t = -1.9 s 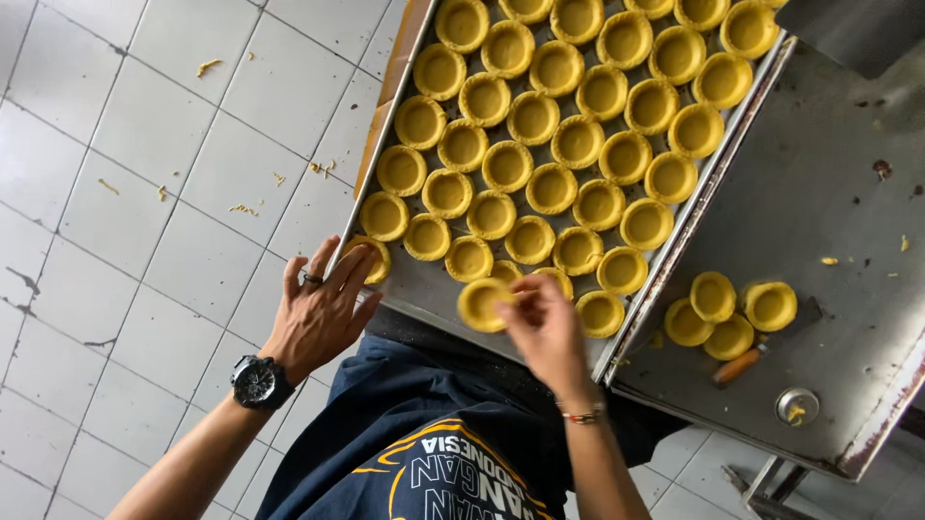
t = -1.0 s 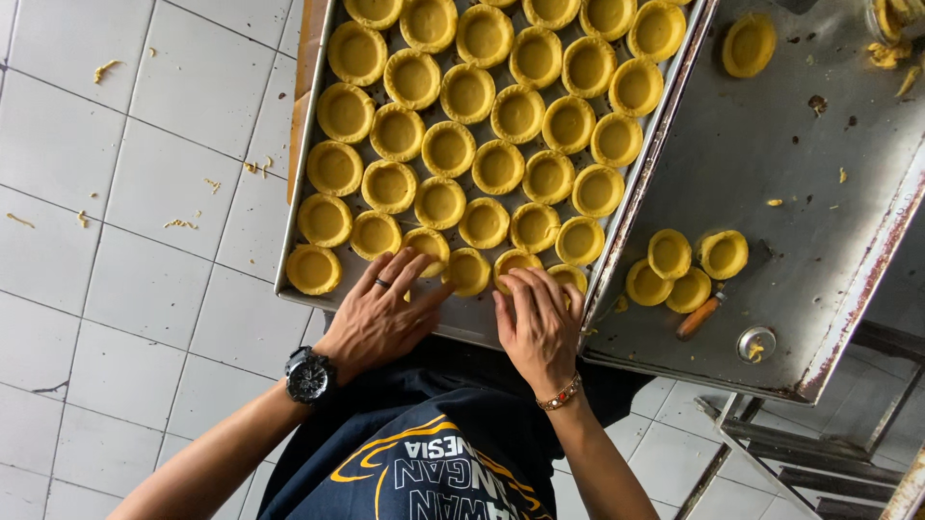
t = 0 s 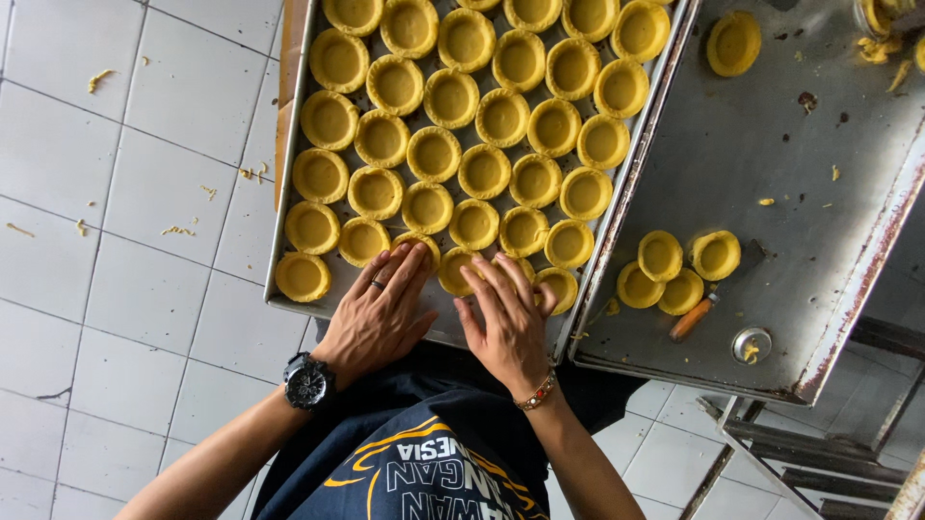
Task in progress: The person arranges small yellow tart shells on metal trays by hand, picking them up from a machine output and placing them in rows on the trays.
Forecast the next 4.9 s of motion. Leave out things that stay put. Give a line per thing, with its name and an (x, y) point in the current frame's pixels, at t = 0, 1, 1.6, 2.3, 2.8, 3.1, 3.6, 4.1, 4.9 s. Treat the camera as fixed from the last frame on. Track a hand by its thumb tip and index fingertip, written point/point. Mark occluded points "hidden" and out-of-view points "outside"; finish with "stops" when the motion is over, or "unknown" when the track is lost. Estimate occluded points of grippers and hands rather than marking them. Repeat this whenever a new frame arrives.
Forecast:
yellow tart shell: (661, 256) (664, 286) (458, 319) (416, 308) (396, 294) (399, 298) (405, 303) (411, 308) (411, 308)
yellow tart shell: (734, 43) (734, 43) (734, 43) (693, 100) (481, 342) (481, 342) (451, 314) (454, 304) (460, 313)
yellow tart shell: hidden hidden hidden (701, 60) (701, 60) (701, 60) (600, 257) (509, 322) (514, 328)
yellow tart shell: hidden hidden hidden hidden hidden hidden hidden outside (848, 158)
left hand: (435, 317)/(428, 267) (339, 335)/(336, 309) (399, 369)/(408, 325) (402, 355)/(412, 324) (425, 345)/(436, 320) (458, 329)/(468, 292) (443, 348)/(450, 321) (484, 365)/(503, 332) (487, 368)/(491, 346)
right hand: (453, 305)/(463, 274) (669, 283)/(678, 276) (751, 72)/(776, 34) (681, 94)/(701, 87) (505, 322)/(515, 303) (748, 65)/(760, 61) (616, 265)/(629, 260) outside (832, 159)/(825, 162)

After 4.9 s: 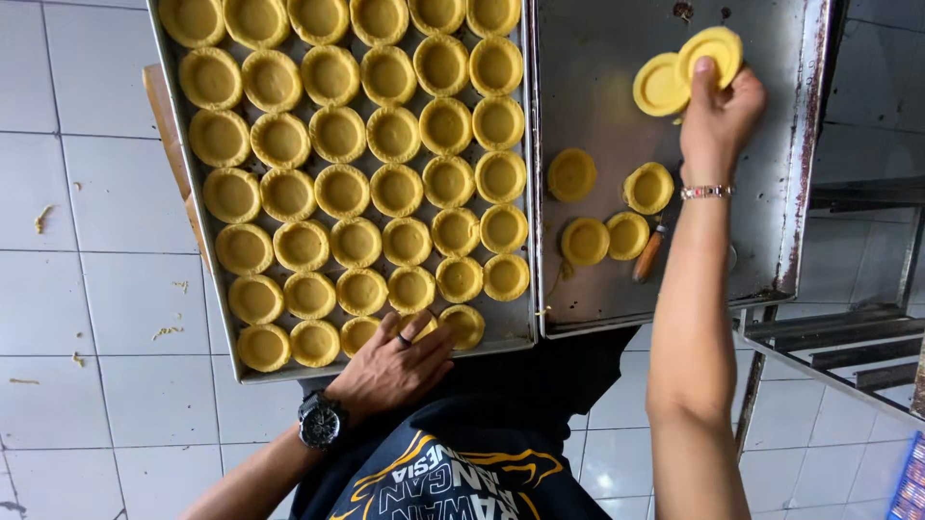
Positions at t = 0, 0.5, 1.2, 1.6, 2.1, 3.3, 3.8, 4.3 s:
metal tray filled with tart shells: (361, 144) (361, 144) (361, 144) (361, 144) (361, 144) (316, 158) (283, 218) (735, 119)
yellow tart shell: (413, 329) (411, 328) (416, 328) (410, 330) (404, 333) (374, 364) stops
yellow tart shell: (461, 328) (459, 326) (464, 329) (435, 352) stops
yellow tart shell: (710, 58) (496, 328) (508, 325) (482, 347) stops
yellow tart shell: (662, 84) (681, 96) stops
left hand: (453, 372)/(451, 351) (448, 364)/(451, 350) (459, 361)/(464, 343) (460, 356)/(457, 332) (448, 382)/(451, 358) (146, 314)/(169, 356) unknown
right hand: (703, 61)/(700, 66) (513, 325)/(512, 307) (488, 357)/(492, 332) (489, 362)/(504, 355) (474, 280)/(479, 258) (513, 351)/(528, 357) (478, 352)/(495, 352) outside/(772, 473)

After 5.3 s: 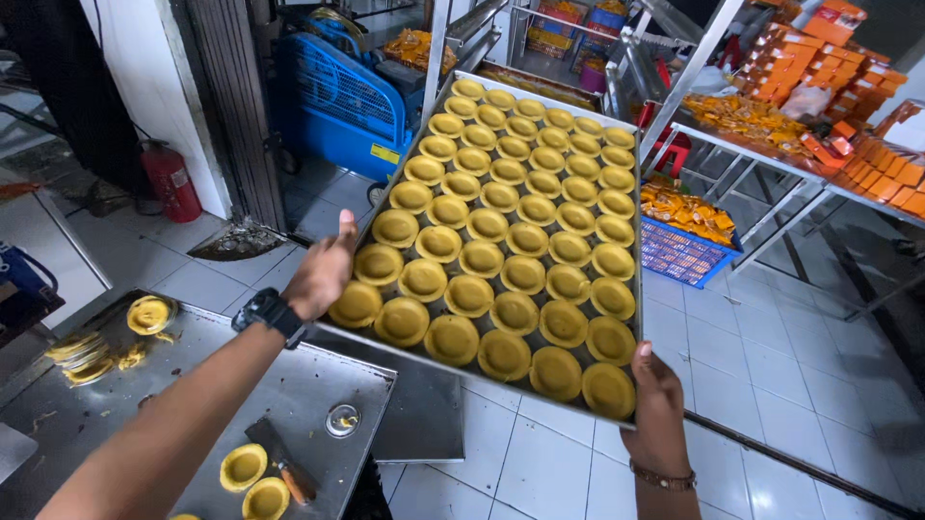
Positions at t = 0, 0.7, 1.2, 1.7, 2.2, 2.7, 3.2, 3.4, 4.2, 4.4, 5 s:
metal baking tray with crumbs: (412, 404) (412, 404) (412, 404) (412, 404) (369, 357) (387, 340) (418, 257) (403, 241) (379, 273) (415, 281) (433, 337)
yellow tart shell: (204, 415) (204, 415) (204, 415) (198, 420) (183, 466) (167, 514) (199, 472) stops
yellow tart shell: (161, 410) (161, 410) (161, 410) (157, 415) (134, 483) outside outside (159, 517) stops
left hand: (349, 210)/(356, 244) (258, 288)/(277, 301) (168, 453)/(171, 444) (203, 463)/(199, 425) unknown
right hand: (649, 346)/(615, 347) (601, 217)/(589, 227) (480, 277)/(482, 265) (439, 410)/(460, 404) (448, 448)/(456, 449) (472, 439)/(477, 435) (491, 362)/(492, 351) (473, 352)/(468, 333) (511, 353)/(497, 330) (554, 370)/(548, 352) (557, 442)/(550, 418)

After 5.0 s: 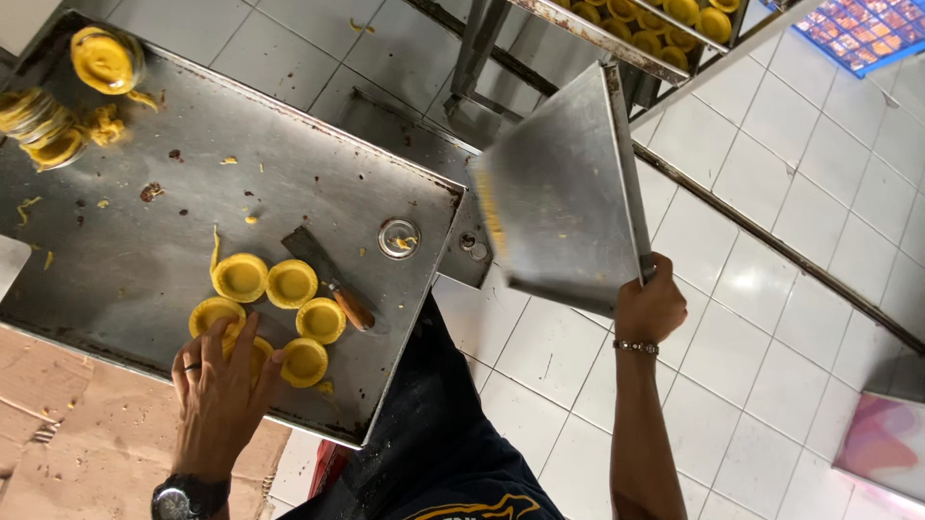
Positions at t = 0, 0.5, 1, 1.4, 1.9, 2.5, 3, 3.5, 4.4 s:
metal baking tray with crumbs: (564, 195) (639, 209) (719, 196) (707, 225) (685, 229) (446, 38) (224, 382) outside outside
yellow tart shell: (240, 277) (240, 277) (240, 277) (240, 277) (240, 277) (240, 277) (237, 264) (79, 493) (79, 493)
left hand: (282, 367)/(255, 325) (276, 371)/(250, 330) (273, 373)/(251, 331) (271, 375)/(249, 332) (269, 374)/(244, 333) outside unknown
right hand: (648, 294)/(648, 268) (724, 341)/(725, 314) (745, 316)/(760, 294) (754, 340)/(765, 321) (802, 380)/(827, 364) (433, 353)/(449, 314) (222, 291)/(217, 253) outside outside

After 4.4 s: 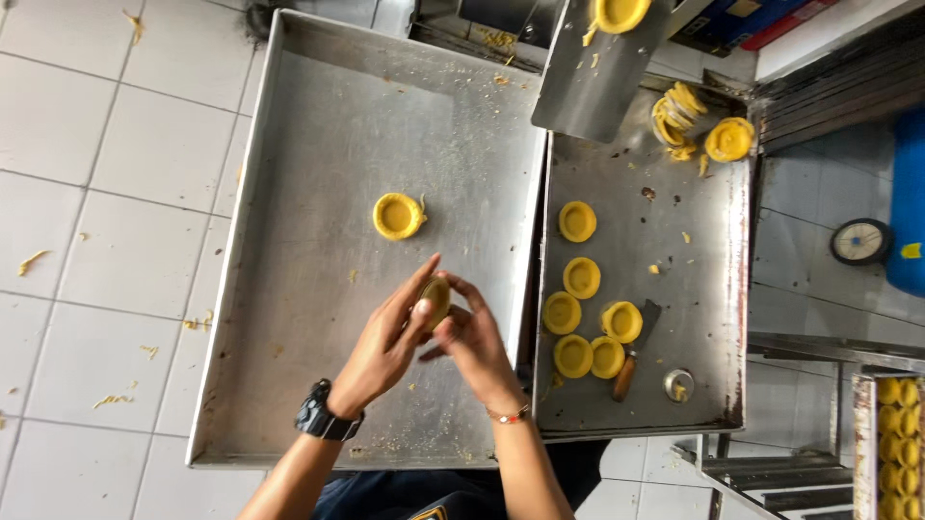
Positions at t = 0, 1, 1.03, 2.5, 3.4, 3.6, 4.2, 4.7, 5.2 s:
yellow tart shell: (397, 215) (397, 215) (397, 215) (397, 215) (420, 195) (394, 123) (395, 112) stops
yellow tart shell: (581, 277) (581, 277) (581, 277) (581, 277) (581, 277) (581, 277) (581, 217) (511, 232) (511, 232)
yellow tart shell: (577, 221) (577, 221) (577, 221) (577, 221) (577, 221) (575, 165) (443, 289) stops
yellow tart shell: (432, 302) (408, 332) (406, 331) (345, 262) (377, 175) (347, 115) (346, 103) stops
yellow tart shell: (561, 312) (561, 312) (561, 312) (561, 312) (561, 312) (561, 312) (561, 312) (561, 312) (602, 248)
left hand: (428, 311)/(435, 260) (397, 331)/(427, 307) (395, 330)/(424, 306) (361, 306)/(354, 265) (415, 233)/(415, 208) (405, 171)/(400, 135) (497, 218)/(503, 210) (491, 230)/(487, 236) (462, 263)/(459, 263)
right hand: (439, 325)/(443, 282) (424, 355)/(440, 306) (427, 350)/(442, 304) (594, 11)/outside (573, 175)/(568, 174) (571, 172)/(595, 155) (576, 225)/(596, 216) (572, 218)/(572, 209) (613, 258)/(622, 251)

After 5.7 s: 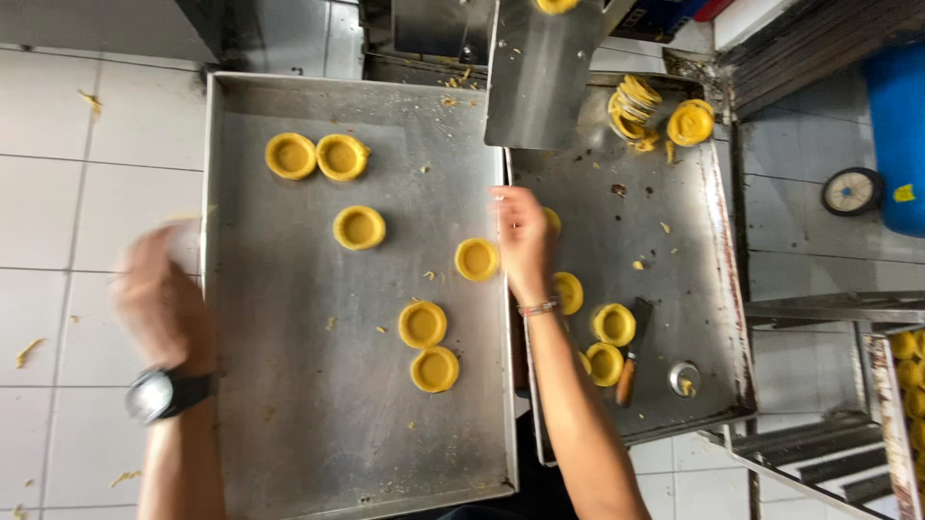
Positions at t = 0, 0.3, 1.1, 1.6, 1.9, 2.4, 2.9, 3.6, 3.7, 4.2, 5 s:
yellow tart shell: (341, 156) (341, 156) (341, 156) (342, 148) (412, 175) (400, 169) (386, 163) (378, 120) (380, 110) (383, 117) (383, 117)
yellow tart shell: (477, 259) (477, 259) (413, 239) (411, 242) (411, 242) (411, 242) (411, 242) (323, 115) (332, 108) stops
yellow tart shell: (291, 156) (291, 156) (291, 156) (243, 129) (368, 123) (427, 117) stops
yellow tart shell: (358, 227) (358, 227) (314, 192) (289, 126) (410, 128) (468, 118) stops
yellow tart shell: (548, 224) (538, 235) (393, 259) (312, 272) stops
yellow tart shell: (565, 293) (565, 293) (565, 293) (551, 253) (551, 246) (428, 281) (428, 281) (428, 281) (428, 281) (428, 281) (244, 109)
yellow tart shell: (556, 4) (556, 4) (556, 4) (556, 4) (556, 4) (556, 4) (539, 273) (459, 262) (459, 262) (394, 197) (289, 114)
yellow tart shell: hidden hidden hidden hidden hidden (520, 133) (520, 133) (496, 280) (460, 321) stops
yellow tart shell: (547, 330) (547, 330) (547, 330) (547, 330) (547, 330) (547, 330) (547, 330) (547, 330) (547, 330) (547, 339) (417, 472)
left hand: (194, 273)/(204, 240) (96, 349)/(88, 354) (337, 223)/(337, 213) (318, 165)/(289, 136) (416, 169)/(412, 146) (449, 191)/(446, 164) (400, 225)/(398, 192) (382, 161)/(373, 121) (388, 142)/(381, 108) (405, 256)/(407, 220) (320, 137)/(284, 105)
right hand: (495, 215)/(495, 201) (550, 242)/(562, 230) (401, 297)/(404, 264) (548, 259)/(568, 242) (539, 244)/(549, 221) (560, 255)/(566, 240) (556, 276)/(566, 271) (521, 290)/(522, 278) (525, 305)/(529, 293) (554, 348)/(551, 321) (574, 324)/(585, 294)

